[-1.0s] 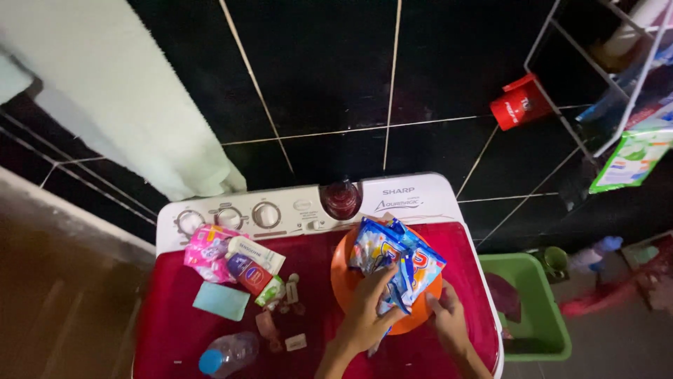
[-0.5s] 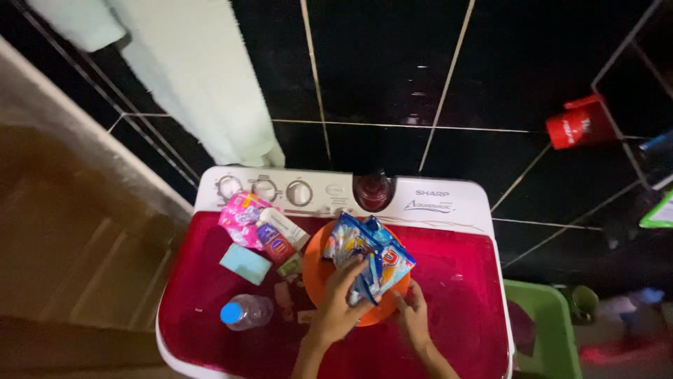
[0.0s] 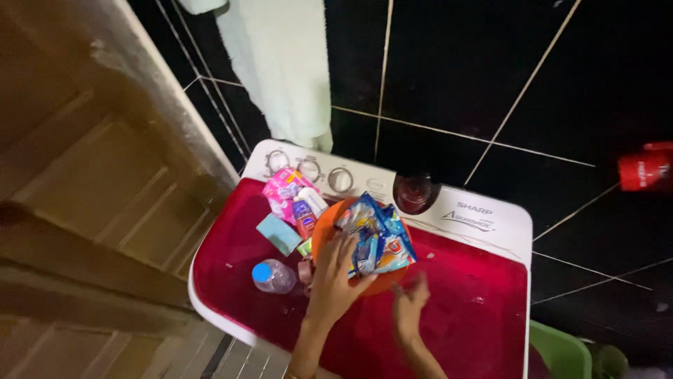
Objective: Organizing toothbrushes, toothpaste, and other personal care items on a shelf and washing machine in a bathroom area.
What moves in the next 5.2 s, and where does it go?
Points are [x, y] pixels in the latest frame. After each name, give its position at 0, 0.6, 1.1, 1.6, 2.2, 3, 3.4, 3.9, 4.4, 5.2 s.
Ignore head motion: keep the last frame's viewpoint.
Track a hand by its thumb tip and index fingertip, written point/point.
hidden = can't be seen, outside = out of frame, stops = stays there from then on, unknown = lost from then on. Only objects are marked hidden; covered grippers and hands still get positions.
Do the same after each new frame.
orange plastic bowl: [360, 247] [353, 267] stops
bunch of blue detergent sachets: [375, 237] [365, 261] stops
clear jar with yellow lid: hidden outside outside outside outside outside outside outside [129, 368] [383, 341]
left hand: [372, 275]/[352, 236] [305, 337]/[294, 306] outside outside outside outside outside outside outside/[91, 363] [389, 374]/[367, 300]
right hand: [392, 284]/[406, 270] [315, 308]/[317, 287] outside outside outside outside outside outside outside/[155, 335] outside/[426, 323]

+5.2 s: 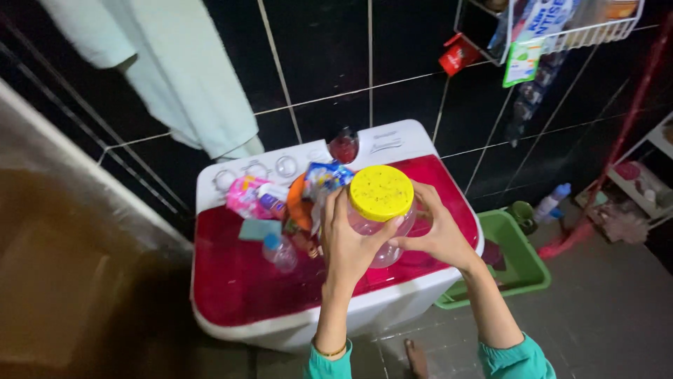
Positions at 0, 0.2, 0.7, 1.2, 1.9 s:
clear jar with yellow lid: [381, 211] [397, 195] [415, 171] [409, 174] [410, 174]
left hand: [397, 220]/[353, 184] [414, 197]/[377, 163] [438, 162]/[406, 134] [429, 163]/[403, 135] [436, 161]/[390, 118]
right hand: [392, 244]/[402, 180] [407, 220]/[419, 165] [432, 183]/[442, 138] [425, 183]/[435, 141] [418, 187]/[427, 142]

